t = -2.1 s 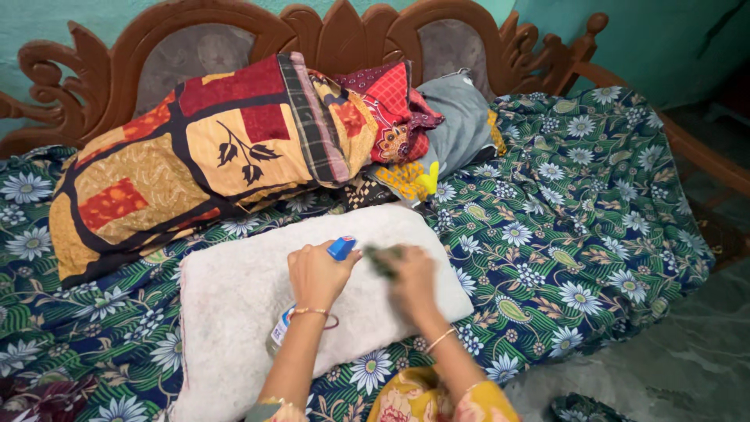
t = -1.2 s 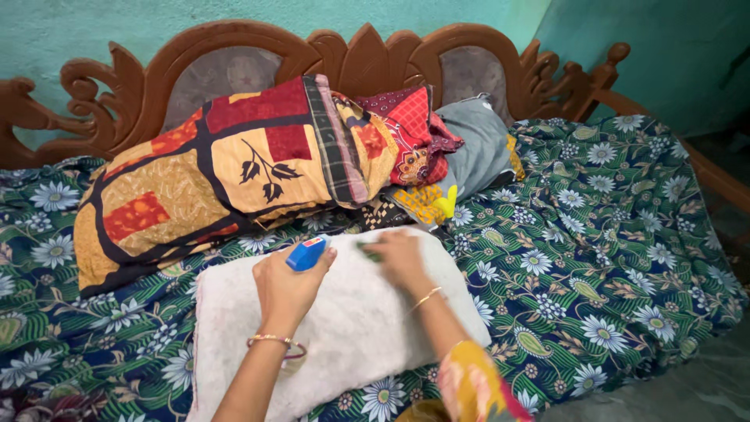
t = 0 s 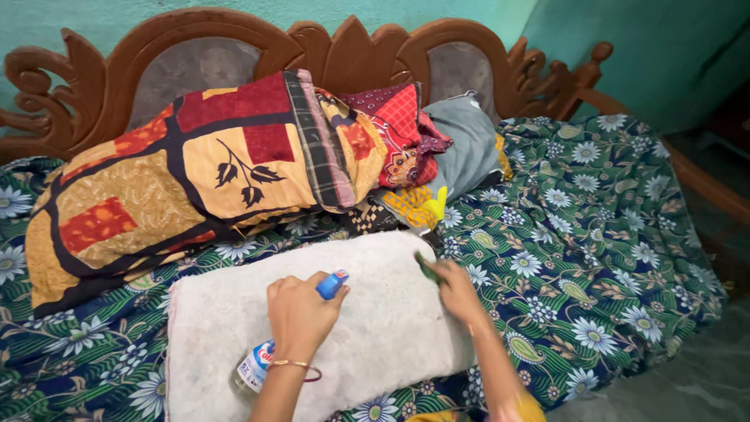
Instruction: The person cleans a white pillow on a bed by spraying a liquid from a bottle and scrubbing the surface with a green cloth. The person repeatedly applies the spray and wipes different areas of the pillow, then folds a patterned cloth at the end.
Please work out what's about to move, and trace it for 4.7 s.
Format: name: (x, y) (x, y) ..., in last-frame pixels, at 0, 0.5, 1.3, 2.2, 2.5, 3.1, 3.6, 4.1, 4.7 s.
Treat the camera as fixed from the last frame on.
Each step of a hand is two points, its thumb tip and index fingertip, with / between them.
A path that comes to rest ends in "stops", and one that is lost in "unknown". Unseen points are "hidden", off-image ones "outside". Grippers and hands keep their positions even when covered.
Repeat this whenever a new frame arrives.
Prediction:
clear spray bottle with blue trigger: (285, 336) (300, 342) (297, 354) outside outside outside outside outside outside
dark green cloth: (428, 268) (414, 239) (433, 326) outside (224, 421) outside (187, 369) (180, 288) hidden
left hand: (348, 289)/(330, 284) (373, 307)/(360, 299) (369, 312)/(356, 306) outside outside (130, 410)/(113, 417) (147, 395)/(125, 398) (152, 397)/(131, 396) (158, 377)/(143, 374)
right hand: (446, 284)/(426, 264) (426, 252)/(412, 234) (430, 351)/(427, 320) outside/(235, 419) outside outside (205, 385)/(168, 387) (199, 297)/(174, 295) (334, 244)/(338, 245)

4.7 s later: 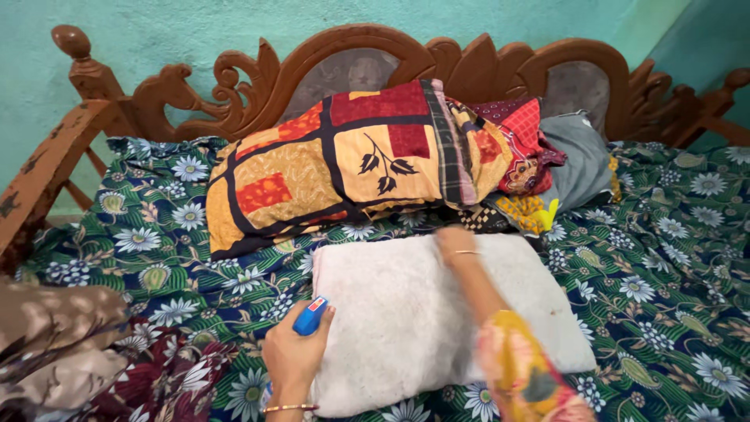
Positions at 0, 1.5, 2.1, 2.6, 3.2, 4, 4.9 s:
clear spray bottle with blue trigger: (293, 358) (306, 351) (308, 344) (306, 346) (294, 375) (281, 391) (197, 396)
dark green cloth: hidden (507, 239) (547, 271) (576, 338) (462, 340) (345, 389) (322, 288)
left hand: (333, 309)/(317, 306) (364, 305)/(345, 300) (365, 307)/(345, 302) (362, 307)/(342, 302) (349, 347)/(336, 337) (328, 359)/(314, 348) (199, 330)/(192, 335)
right hand: (441, 238)/(442, 240) (512, 244)/(498, 234) (548, 274)/(542, 261) (569, 344)/(564, 325) (461, 362)/(453, 344) outside/(331, 417) (323, 300)/(319, 298)

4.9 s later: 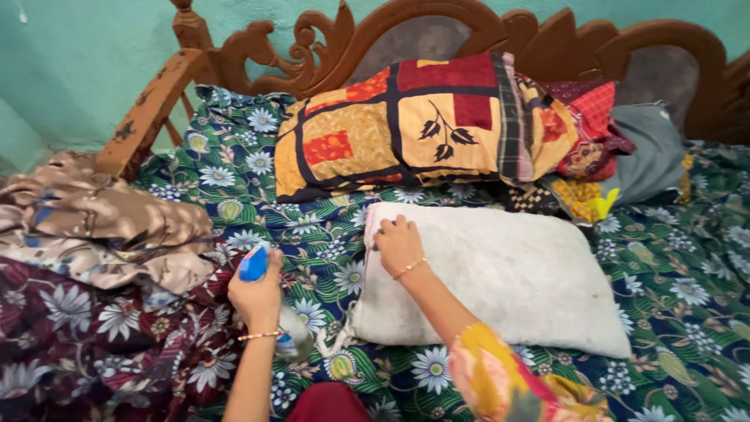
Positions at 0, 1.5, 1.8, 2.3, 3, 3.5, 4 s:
clear spray bottle with blue trigger: (272, 307) (301, 298) stops
dark green cloth: (381, 238) (394, 330) (398, 327) (408, 324) (421, 324) (426, 351) (491, 331)
left hand: (279, 253)/(272, 257) (380, 344)/(377, 329) (377, 340)/(372, 332) (401, 341)/(391, 330) (398, 333)/(397, 331) (397, 335)/(384, 317) (366, 320)/(356, 304)
right hand: (380, 248)/(377, 246) (407, 343)/(390, 318) (401, 338)/(397, 319) (416, 327)/(407, 315) (418, 328)/(416, 319) (425, 366)/(423, 336) (482, 341)/(484, 308)

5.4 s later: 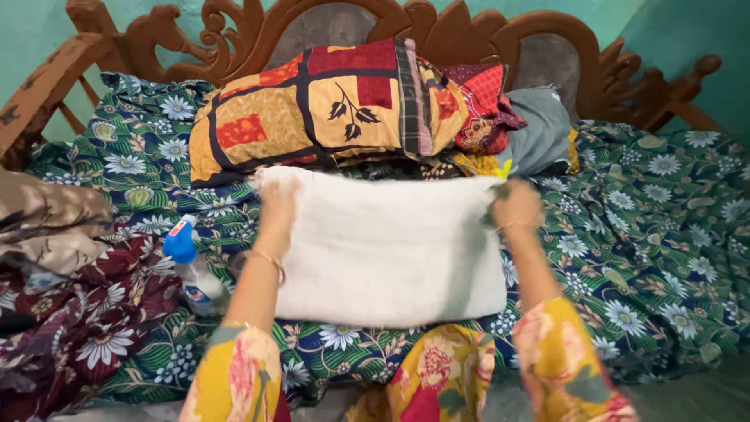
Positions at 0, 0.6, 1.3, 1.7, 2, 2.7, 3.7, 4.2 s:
clear spray bottle with blue trigger: (195, 270) (195, 270) (262, 286) (268, 293) (281, 283) (383, 288) (276, 319) (269, 309)
dark green cloth: (498, 204) (444, 253) (445, 256) (446, 256) (445, 257) (479, 278) (483, 273) (476, 273)
left hand: (295, 178)/(292, 182) (225, 277)/(148, 282) (302, 244)/(292, 248) (305, 252)/(287, 256) (338, 248)/(320, 254) (439, 265)/(423, 266) (322, 280)/(305, 280) (316, 288)/(295, 284)
right hand: (499, 200)/(502, 191) (435, 251)/(442, 243) (435, 253)/(442, 242) (434, 254)/(442, 244) (434, 253)/(442, 243) (495, 270)/(502, 263) (504, 268)/(499, 261) (492, 264)/(492, 259)

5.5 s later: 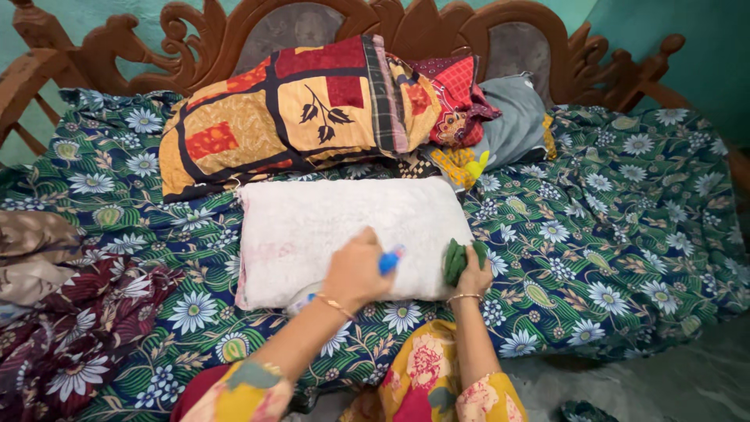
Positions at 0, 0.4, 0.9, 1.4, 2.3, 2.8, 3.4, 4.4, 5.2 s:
clear spray bottle with blue trigger: (340, 287) (195, 268) (195, 271) (196, 276) stops
dark green cloth: (459, 261) (403, 246) (259, 282) (404, 252) (411, 260) (374, 285) (287, 278) (267, 195) (287, 190)
left hand: (394, 264)/(378, 267) (210, 229)/(188, 231) (220, 257)/(187, 249) (226, 270)/(175, 266) (249, 288)/(211, 276) (291, 293)/(277, 263) (289, 296)/(247, 268) (307, 305)/(251, 278) (302, 290)/(270, 256)
right hand: (472, 247)/(471, 244) (390, 250)/(399, 238) (248, 299)/(243, 283) (403, 267)/(411, 245) (416, 270)/(408, 248) (392, 300)/(368, 296) (287, 299)/(276, 287) (278, 199)/(261, 200) (303, 193)/(282, 192)

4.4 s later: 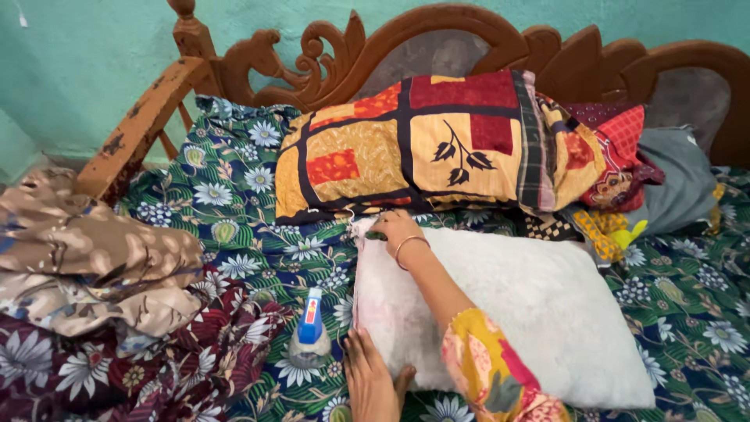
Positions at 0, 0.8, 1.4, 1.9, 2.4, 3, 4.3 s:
dark green cloth: (379, 232) (401, 230) (412, 257) (519, 241) (419, 236) (561, 257) (440, 321)
left hand: (413, 370)/(358, 328) (420, 361)/(391, 316) (420, 349)/(394, 312) (426, 353)/(400, 314) stops
right hand: (390, 238)/(371, 236) (418, 237)/(395, 230) (432, 268)/(405, 256) (534, 250)/(510, 239) (432, 243)/(413, 233) (570, 267)/(562, 250) (426, 351)/(415, 329)

